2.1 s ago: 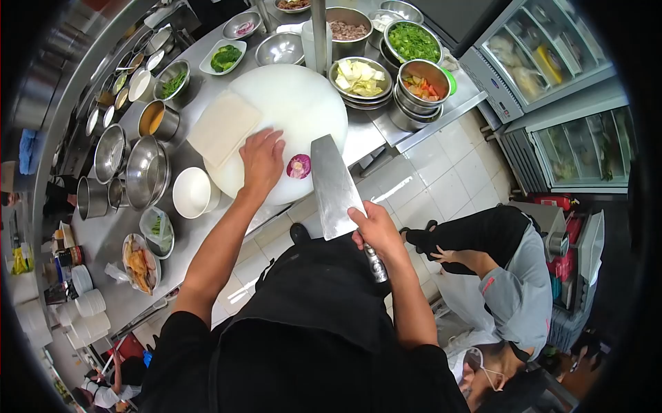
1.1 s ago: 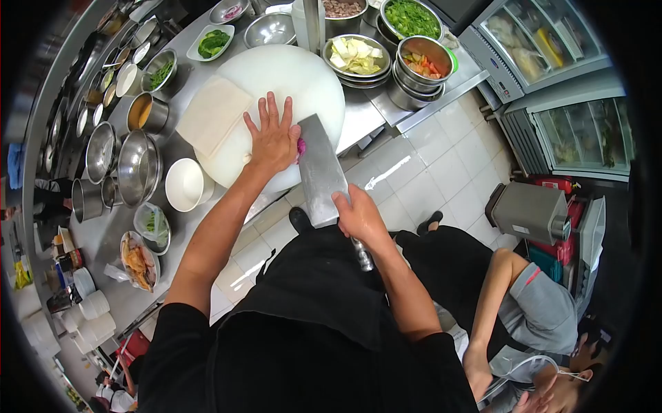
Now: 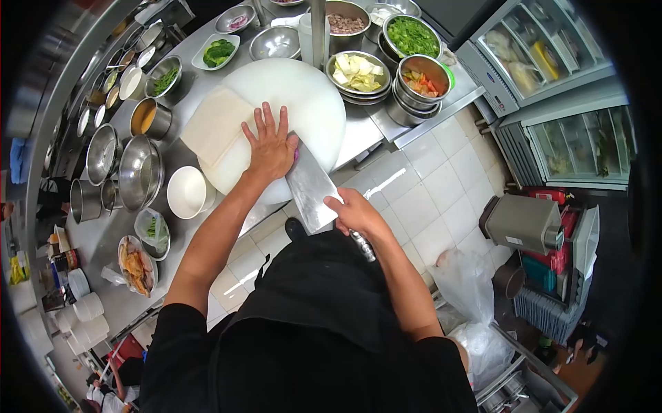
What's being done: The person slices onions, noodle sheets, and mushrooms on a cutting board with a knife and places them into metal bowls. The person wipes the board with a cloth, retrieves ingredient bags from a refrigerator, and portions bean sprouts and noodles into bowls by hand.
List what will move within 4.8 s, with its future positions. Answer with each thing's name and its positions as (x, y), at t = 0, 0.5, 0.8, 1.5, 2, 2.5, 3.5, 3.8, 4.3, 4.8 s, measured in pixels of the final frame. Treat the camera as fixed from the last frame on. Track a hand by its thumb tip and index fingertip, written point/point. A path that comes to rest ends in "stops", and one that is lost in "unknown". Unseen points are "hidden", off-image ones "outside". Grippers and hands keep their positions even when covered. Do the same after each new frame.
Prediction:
steel cleaver: (312, 189) (337, 196) (330, 192) (287, 88) (282, 96) (282, 96) (277, 90) (284, 103) (261, 179) (246, 89)
red onion end piece: (283, 148) (268, 139) (264, 143) (264, 143) (264, 143) (264, 143) (264, 143) (264, 143) (243, 214) (253, 220)
red onion slice: hidden (288, 159) (289, 158) (265, 151) (248, 150) (233, 166) (221, 189) (222, 212) (247, 204) hidden
right hand: (327, 202)/(332, 210) (362, 214)/(360, 218) (349, 206)/(353, 213) (315, 121)/(303, 108) (254, 154)/(258, 153) (235, 28)/(239, 29) (316, 116)/(302, 93) (339, 126)/(320, 109) (286, 180)/(262, 177) (297, 112)/(280, 96)

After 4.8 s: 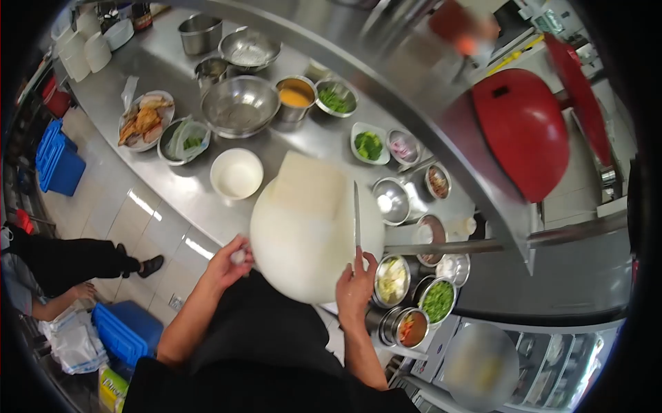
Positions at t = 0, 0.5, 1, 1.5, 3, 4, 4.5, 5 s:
steel cleaver: (357, 219) hidden hidden hidden (363, 217) (363, 217) (363, 217) (368, 238)
red onion end piece: (239, 255) (193, 326) hidden hidden hidden hidden hidden hidden
white noodle sheets: (311, 186) (311, 186) hidden hidden (305, 183) (297, 236) (293, 242) (302, 242)
left hand: (235, 235)/(245, 242) (175, 298)/(191, 312) (195, 409)/(208, 405) outside (161, 325)/(155, 320) (274, 247)/(315, 210) (287, 238)/(292, 223) (273, 260)/(318, 225)
right hand: (351, 270)/(359, 250) (306, 263)/(321, 235) (225, 374)/(209, 362) (237, 399)/(228, 393) (311, 199)/(323, 168) (295, 255)/(299, 218) (304, 244)/(311, 240) (356, 273)/(369, 260)

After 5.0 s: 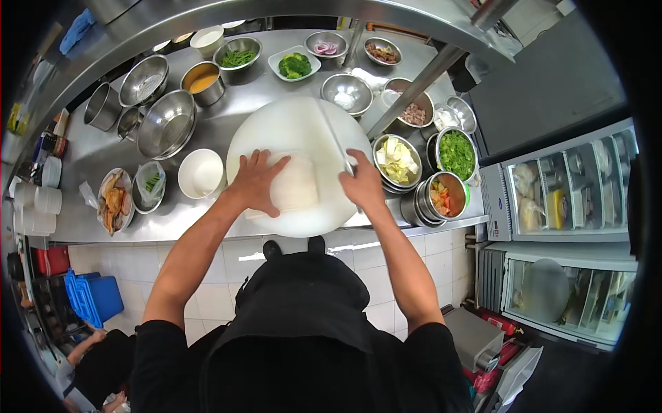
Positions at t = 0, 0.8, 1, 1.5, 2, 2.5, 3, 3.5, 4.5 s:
steel cleaver: (335, 137) (333, 167) (325, 179) (315, 177) (322, 183) (304, 179) (303, 179) (310, 184) (309, 185)
white noodle sheets: (288, 184) (290, 190) (291, 192) (292, 200) (290, 200) (286, 201) (285, 198) (287, 197) (288, 204)
left hand: (271, 216)/(286, 159) (276, 168)/(276, 153) (294, 167)/(297, 158) (294, 173)/(298, 162) (292, 172)/(296, 161) (287, 175)/(291, 167) (276, 180)/(281, 165) (276, 181)/(281, 168) (278, 189)/(284, 174)
right hand: (346, 175)/(352, 155) (352, 205)/(360, 201) (348, 211)/(353, 207) (343, 204)/(345, 201) (343, 208)/(351, 207) (331, 208)/(334, 206) (328, 218)/(334, 213) (331, 216)/(339, 214) (330, 219)/(338, 216)

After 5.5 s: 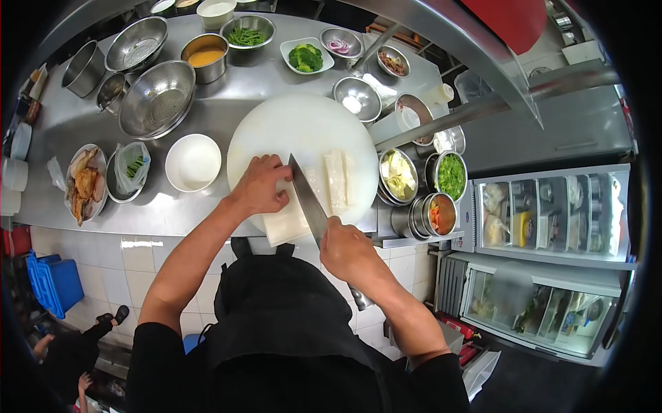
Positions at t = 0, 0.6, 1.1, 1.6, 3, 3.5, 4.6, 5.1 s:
steel cleaver: (309, 201) (309, 198) (282, 199) (286, 211) (312, 127) (389, 109) stops
white noodle sheets: (290, 212) (287, 209) (281, 216) (276, 212) (296, 206) (320, 190) (324, 191) (365, 119)
left hand: (279, 193)/(287, 181) (272, 194)/(280, 176) (269, 196)/(277, 185) (260, 198)/(266, 184) (261, 213)/(250, 203) (311, 178)/(295, 194) (327, 180)/(318, 168) (366, 114)/(352, 103)
right hand: (329, 239)/(337, 234) (324, 232)/(333, 231) (314, 234)/(323, 234) (316, 241)/(324, 241) (358, 156)/(360, 149) (327, 190)/(335, 185) (325, 182)/(313, 177) (362, 123)/(353, 113)

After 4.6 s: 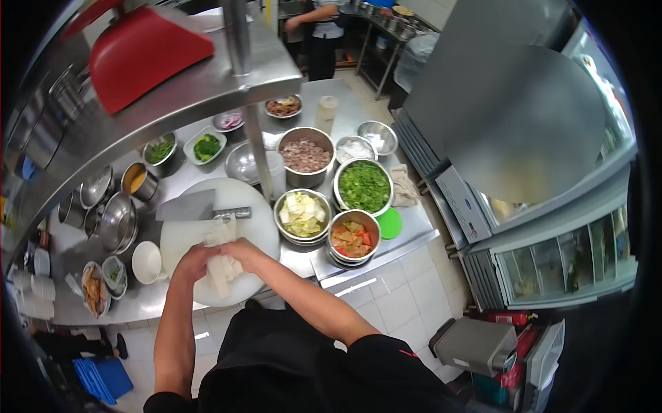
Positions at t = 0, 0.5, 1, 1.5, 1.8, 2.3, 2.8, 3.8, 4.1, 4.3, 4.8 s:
white noodle sheets: (221, 258) (206, 192) hidden hidden hidden (243, 163) (243, 163) hidden hidden hidden (228, 240)
steel bowl for noodles: (246, 163) (246, 163) (246, 163) (246, 163) (246, 163) (246, 163) (246, 163) hidden hidden hidden (234, 247)
left hand: (219, 249)/(219, 240) (207, 187)/(207, 181) (241, 163)/(240, 163) (238, 168)/(237, 168) (234, 170)/(235, 170) (228, 159)/(228, 159) (224, 164)/(224, 163) (222, 171)/(224, 168) (220, 162)/(224, 157) (184, 178)/(187, 168) (212, 261)/(199, 241)
right hand: (219, 250)/(216, 249) (207, 195)/(207, 189) (241, 150)/(251, 141) (228, 185)/(237, 168) (236, 212)/(248, 192) (252, 235)/(263, 221) (253, 237)/(259, 227) (231, 160)/(242, 148) (232, 162)/(237, 149) (216, 180)/(217, 159) (266, 232)/(257, 227)

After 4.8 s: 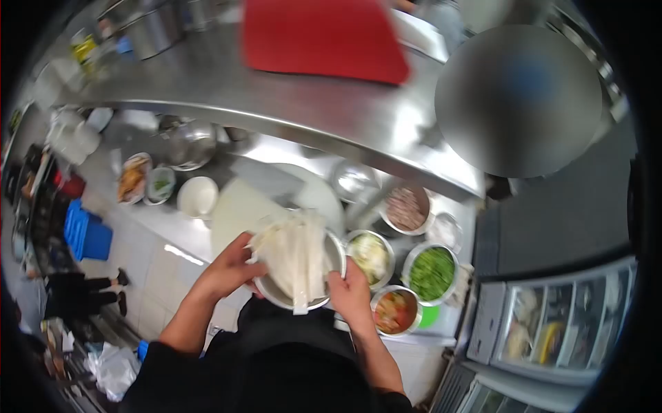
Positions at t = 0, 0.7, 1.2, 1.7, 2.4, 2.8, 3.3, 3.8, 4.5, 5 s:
steel cleaver: (267, 179) (267, 179) (267, 179) (267, 179) (267, 179) (267, 179) (267, 179) (267, 179) (298, 201) (293, 203)
white noodle sheets: (294, 256) (478, 216) (460, 206) (466, 203) stops
steel bowl for noodles: (296, 266) (479, 226) (462, 213) stops
steel bowl of brown mushrooms: hidden (459, 164) (459, 164) (455, 160) (479, 156) (407, 284) (233, 202) stops
left hand: (268, 268)/(266, 236) (321, 329)/(310, 308) (311, 329)/(299, 315) (289, 336)/(278, 327) (267, 311)/(262, 301) (205, 250)/(205, 242) (179, 242)/(179, 235) (191, 237)/(192, 231) (282, 275)/(287, 264) (353, 248)/(353, 235)
right hand: (332, 271)/(327, 259) (487, 239)/(486, 234) (466, 225)/(466, 227) (442, 170)/(445, 166) (478, 171)/(477, 166) (429, 320)/(429, 317) (241, 235)/(232, 228) (297, 225)/(298, 212) (301, 244)/(305, 227) (414, 341)/(420, 336)

